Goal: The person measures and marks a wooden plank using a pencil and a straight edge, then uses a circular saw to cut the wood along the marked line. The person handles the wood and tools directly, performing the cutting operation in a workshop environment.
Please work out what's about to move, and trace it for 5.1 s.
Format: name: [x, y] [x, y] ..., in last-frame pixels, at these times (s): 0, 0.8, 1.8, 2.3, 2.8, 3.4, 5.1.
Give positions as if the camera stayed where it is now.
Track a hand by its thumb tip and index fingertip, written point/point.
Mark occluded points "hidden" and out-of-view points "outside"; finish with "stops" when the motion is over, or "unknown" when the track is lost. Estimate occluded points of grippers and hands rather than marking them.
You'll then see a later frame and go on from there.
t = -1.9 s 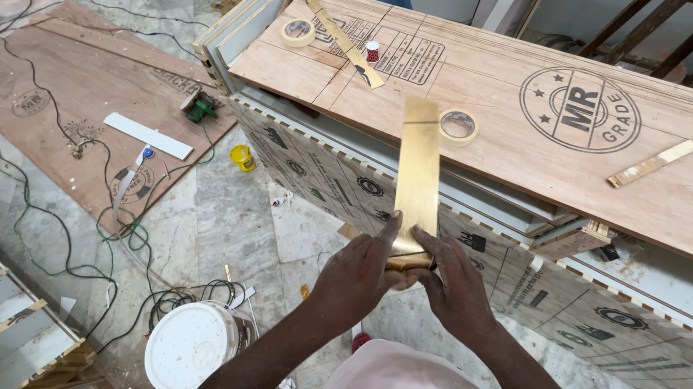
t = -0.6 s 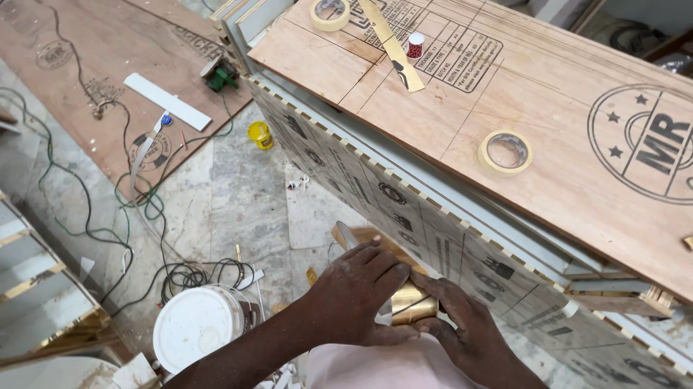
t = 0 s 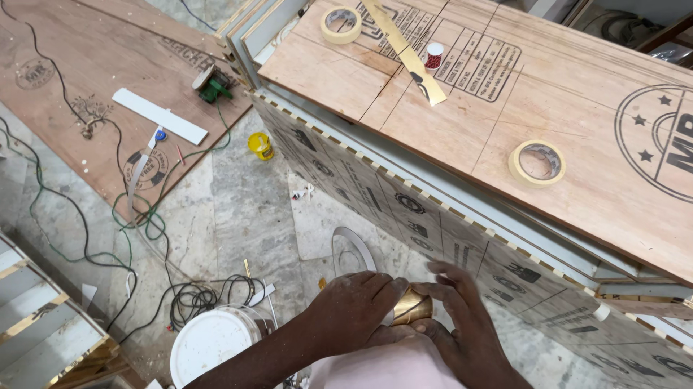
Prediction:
short gold laminate strip with white back: [406, 303] [432, 283] [461, 276] [566, 299] [563, 328] [553, 331] [307, 115]
long gold laminate strip: [352, 251] [356, 242] [331, 224] [313, 245] [304, 266] [314, 261] [255, 37]
left hand: [409, 339]/[400, 283] [419, 304]/[397, 258] [391, 302]/[408, 251] [419, 296]/[409, 282] [422, 288]/[409, 286] [426, 316]/[417, 307] unknown
right hand: [415, 322]/[417, 286] [421, 298]/[427, 283] [444, 295]/[440, 253] [433, 287]/[438, 280] [431, 286]/[435, 282] [435, 313]/[435, 305] [261, 67]/[256, 57]

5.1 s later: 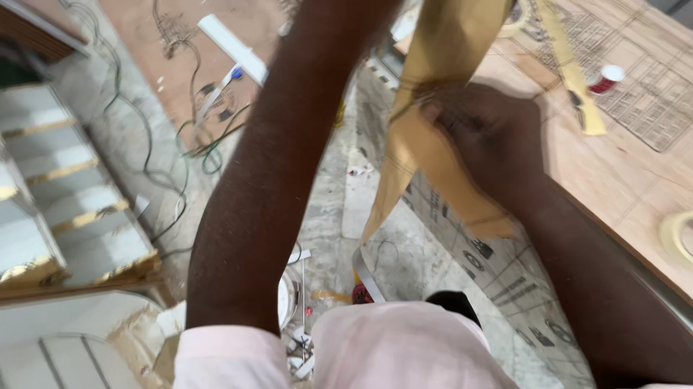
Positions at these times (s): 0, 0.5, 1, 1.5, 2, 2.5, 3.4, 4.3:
short gold laminate strip with white back: [460, 178] [375, 32] outside [266, 58] outside outside outside outside
long gold laminate strip: [433, 76] [404, 31] outside [27, 18] outside outside outside outside

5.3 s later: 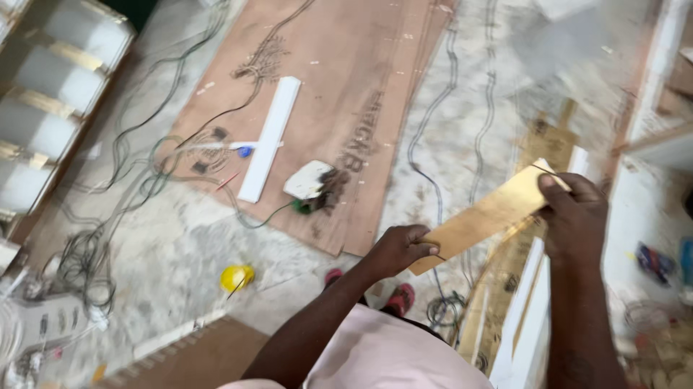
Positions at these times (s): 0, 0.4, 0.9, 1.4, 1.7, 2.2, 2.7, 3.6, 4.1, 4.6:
short gold laminate strip with white back: [487, 216] [320, 158] [219, 3] outside outside outside outside outside outside [408, 65]
blue tape measure: [246, 151] [246, 151] [246, 151] [246, 151] [246, 151] [246, 151] hidden hidden hidden [359, 119]
left hand: [437, 249]/[434, 243] [273, 181]/[280, 173] [188, 84]/[210, 84] [177, 4]/[191, 8] outside/[191, 2] outside outside outside [369, 57]/[371, 55] [367, 93]/[376, 85]
right hand: [540, 182]/[537, 180] [411, 127]/[415, 123] [305, 57]/[306, 53] [218, 23]/[222, 23] outside outside [282, 24]/[280, 24] [371, 29]/[375, 34] [425, 57]/[423, 60] [415, 115]/[411, 117]

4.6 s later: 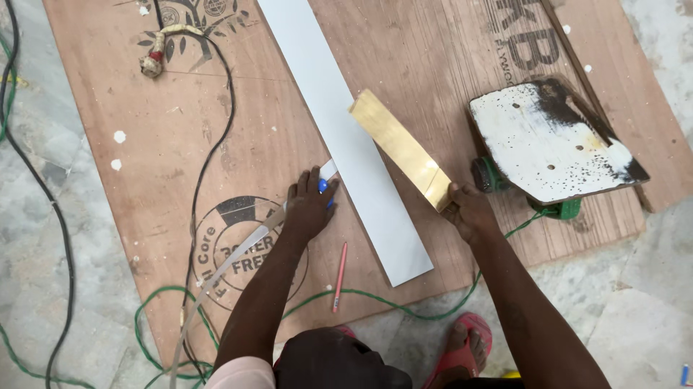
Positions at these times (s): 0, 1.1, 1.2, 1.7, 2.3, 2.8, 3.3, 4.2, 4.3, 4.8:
short gold laminate strip with white back: [403, 149] [430, 182] [430, 182] [430, 182] [430, 182] [427, 174] [502, 131] [415, 213] [417, 213] [425, 211]
wooden plank with one white face: [339, 119] [345, 138] [339, 138] [336, 127] [348, 123] [357, 115] [272, 127] [273, 104] stops
blue tape measure: [326, 191] hidden hidden hidden [226, 229] [296, 240] stops
thin grey edge-banding strip: [240, 251] [225, 236] [226, 243] [224, 281] [188, 224] stops
left hand: [333, 204]/[334, 179] [286, 191]/[277, 190] [284, 195]/[277, 195] [300, 195]/[296, 197] [279, 219]/[269, 193] [362, 188]/[386, 183] [327, 194]/[347, 148] [376, 227]/[376, 197] [375, 224]/[375, 196] [368, 195]/[368, 194]
right hand: [454, 183]/[446, 187] [364, 244]/[403, 202] [347, 251]/[387, 209] [326, 234]/[354, 192] [373, 211]/[389, 183] [433, 200]/[449, 186] [487, 165]/[500, 163] [448, 213]/[451, 201] [449, 213]/[450, 200] [442, 202]/[437, 192]

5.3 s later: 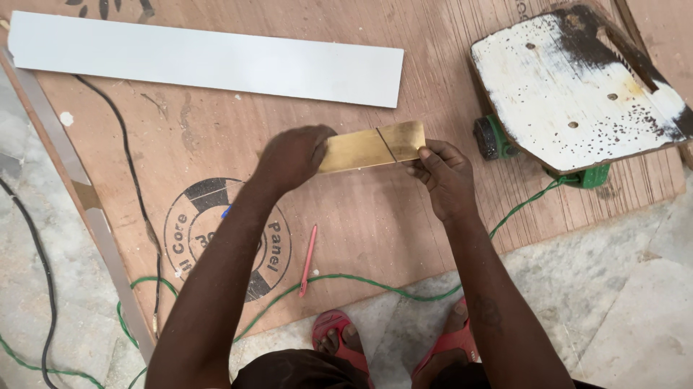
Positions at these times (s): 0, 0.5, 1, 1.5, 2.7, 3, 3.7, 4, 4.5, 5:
short gold laminate strip with white back: [352, 150] [361, 63] [334, 168] [323, 171] [335, 171] [344, 170] [356, 166] [357, 165] [353, 170] [348, 168]
wooden plank with one white face: [208, 59] [208, 59] [208, 59] [208, 59] [248, 88] [321, 81] [324, 82] [328, 81] [331, 89] [332, 88]
left hand: [327, 141]/[330, 139] [378, 71]/[377, 67] [334, 192]/[337, 184] [336, 188]/[345, 170] [335, 188]/[347, 171] [343, 191]/[345, 173] [345, 192]/[347, 158] [345, 190]/[353, 158] [344, 191]/[355, 161] [355, 176]/[336, 150]
right hand: [426, 154]/[419, 144] [426, 140]/[423, 135] [412, 149]/[412, 140] [423, 134]/[421, 125] [396, 157]/[407, 100] [410, 198]/[444, 161] [377, 215]/[404, 171] [376, 213]/[404, 171] [375, 214]/[401, 175] [376, 215]/[396, 182]

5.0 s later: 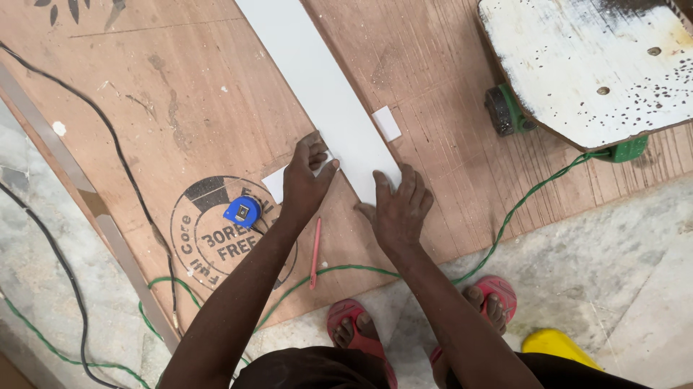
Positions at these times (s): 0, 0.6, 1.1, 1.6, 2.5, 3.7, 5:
short gold laminate strip with white back: [326, 160] [326, 160] [326, 160] [326, 160] [319, 138] [298, 149] [288, 147]
wooden plank with one white face: [309, 65] [312, 76] [304, 73] [281, 37] [308, 26] [274, 45] [244, 37]
left hand: [336, 164]/[316, 135] [311, 127]/[312, 121] [291, 100]/[292, 80] [302, 107]/[305, 83] [338, 164]/[326, 111] [313, 160]/[288, 119] [321, 55]/outside
right hand: [360, 205]/[380, 172] [372, 193]/[391, 183] [350, 204]/[370, 173] [363, 195]/[387, 174] [342, 206]/[376, 152] [346, 201]/[369, 147] [339, 190]/[367, 144]

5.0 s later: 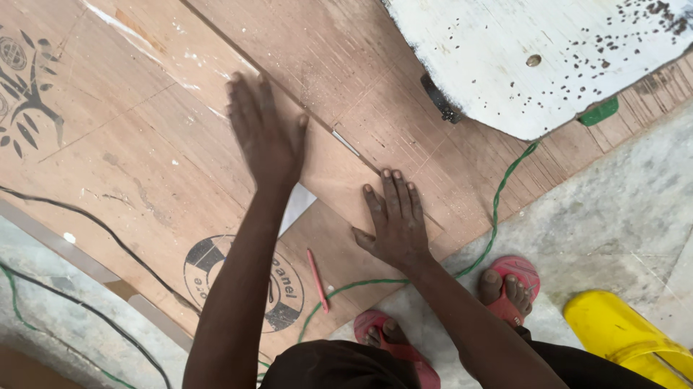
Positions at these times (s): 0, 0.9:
wooden plank with one white face: [249, 108] [249, 73]
left hand: [307, 116]/[259, 81] [316, 91]/[273, 56]

